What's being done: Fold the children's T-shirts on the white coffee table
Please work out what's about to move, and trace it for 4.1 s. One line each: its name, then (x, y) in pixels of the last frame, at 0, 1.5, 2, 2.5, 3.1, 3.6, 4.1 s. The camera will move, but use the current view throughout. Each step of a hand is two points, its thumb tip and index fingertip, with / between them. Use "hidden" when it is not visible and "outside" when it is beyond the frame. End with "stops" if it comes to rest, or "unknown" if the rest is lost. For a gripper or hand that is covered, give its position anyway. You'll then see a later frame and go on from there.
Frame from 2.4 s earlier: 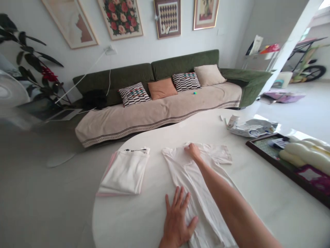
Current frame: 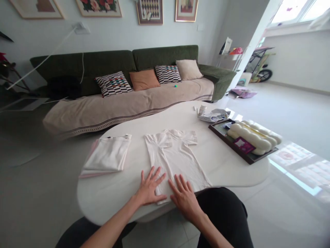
white T-shirt with colourful print: (176, 160) (175, 168) (168, 165) (165, 168) (165, 167) (166, 166) (164, 164)
left hand: (165, 198)/(166, 174) (172, 150)/(170, 143) (152, 136)/(158, 137) (155, 141)/(155, 139) (155, 142)/(154, 141) (152, 143)/(150, 138) (172, 190)/(172, 177)
right hand: (173, 197)/(169, 182) (193, 136)/(194, 138) (167, 133)/(168, 130) (182, 182)/(182, 174) (189, 182)/(188, 177) (181, 204)/(175, 201) (180, 183)/(178, 170)

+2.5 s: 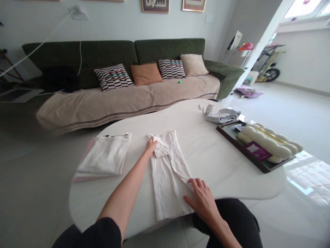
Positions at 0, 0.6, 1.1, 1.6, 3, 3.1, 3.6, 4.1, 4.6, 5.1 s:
left hand: (158, 142)/(157, 139) (158, 143)/(156, 142) (155, 144)/(152, 138) (178, 201)/(177, 185) (175, 204)/(175, 183) (174, 203)/(175, 184) (176, 204)/(178, 185) (178, 207)/(178, 185) (179, 208)/(178, 184) (178, 213)/(173, 186)
right hand: (189, 191)/(190, 182) (198, 193)/(196, 186) (189, 220)/(182, 216) (188, 194)/(185, 179) (173, 149)/(170, 147) (172, 138)/(169, 138) (170, 136)/(169, 136) (150, 146)/(149, 139) (158, 151)/(158, 140) (179, 179)/(177, 165)

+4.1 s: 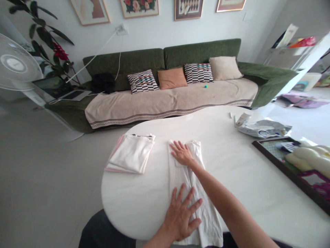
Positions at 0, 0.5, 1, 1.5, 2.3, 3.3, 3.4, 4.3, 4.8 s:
white T-shirt with colourful print: (190, 182) (190, 182) (190, 182) (190, 182) (190, 182) (186, 174) stops
left hand: (201, 225)/(202, 200) (203, 227)/(202, 199) (200, 232)/(195, 199) (200, 239)/(196, 206) outside/(187, 246) (169, 155)/(168, 156) (168, 156)/(167, 155) (163, 181)/(164, 178) (169, 192)/(169, 192)
right hand: (172, 151)/(171, 143) (181, 157)/(182, 146) (203, 193)/(201, 177) (190, 166)/(193, 155) outside/(208, 245) (196, 154)/(196, 151) (198, 156)/(198, 150) (180, 167)/(180, 156) (176, 171)/(176, 159)

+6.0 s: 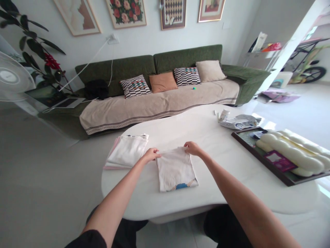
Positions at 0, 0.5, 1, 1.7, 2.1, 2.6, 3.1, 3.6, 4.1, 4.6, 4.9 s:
white T-shirt with colourful print: (176, 169) (178, 162) (181, 166) (188, 164) (196, 157) (208, 134) (210, 130) stops
white number 7 T-shirt with navy trim: (128, 150) (128, 150) (128, 150) (128, 150) (128, 150) (128, 150) (128, 150) (128, 150) (129, 152) (124, 152) (135, 179)
left hand: (161, 155)/(160, 154) (166, 193)/(176, 185) (161, 176)/(165, 169) (158, 174)/(161, 169) (161, 170)/(163, 164) (161, 170)/(162, 163) (161, 170)/(162, 163) (160, 170)/(162, 165) (133, 143)/(136, 137) (129, 161)/(130, 161) (143, 221)/(149, 215)
right hand: (187, 150)/(184, 148) (212, 163)/(202, 158) (169, 181)/(170, 169) (176, 179)/(177, 164) (188, 171)/(192, 158) (195, 137)/(201, 132) (197, 131)/(203, 127) (184, 177)/(184, 167) (187, 184)/(185, 172) (186, 185)/(184, 171) (157, 223)/(148, 196)

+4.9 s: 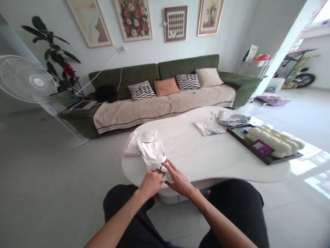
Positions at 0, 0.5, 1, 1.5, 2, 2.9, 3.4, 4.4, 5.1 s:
white number 7 T-shirt with navy trim: (154, 156) (159, 173) (160, 166) (177, 143) (179, 135) (186, 158) (186, 157) (187, 158) (188, 154)
left hand: (163, 180)/(166, 178) (159, 201)/(166, 201) (139, 165)/(138, 168) (122, 111)/(123, 110) (145, 96)/(144, 97) (169, 171)/(170, 171) (180, 150)/(177, 143) unknown
right hand: (172, 182)/(165, 165) (186, 204)/(186, 205) (191, 173)/(190, 172) (234, 114)/(235, 108) unknown

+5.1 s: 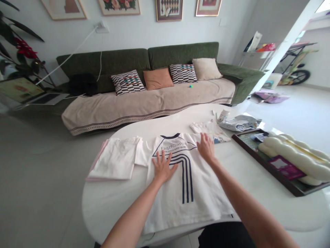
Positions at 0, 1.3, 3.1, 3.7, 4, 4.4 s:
white number 7 T-shirt with navy trim: (183, 176) (188, 172) (191, 183) (194, 184) (197, 180) (201, 178)
left hand: (178, 167)/(172, 155) (170, 167)/(166, 154) (139, 155)/(138, 155) unknown
right hand: (199, 144)/(202, 135) (177, 188)/(177, 173) outside/(163, 244) (182, 232)/(179, 233) (200, 224)/(194, 214) (203, 216)/(201, 210)

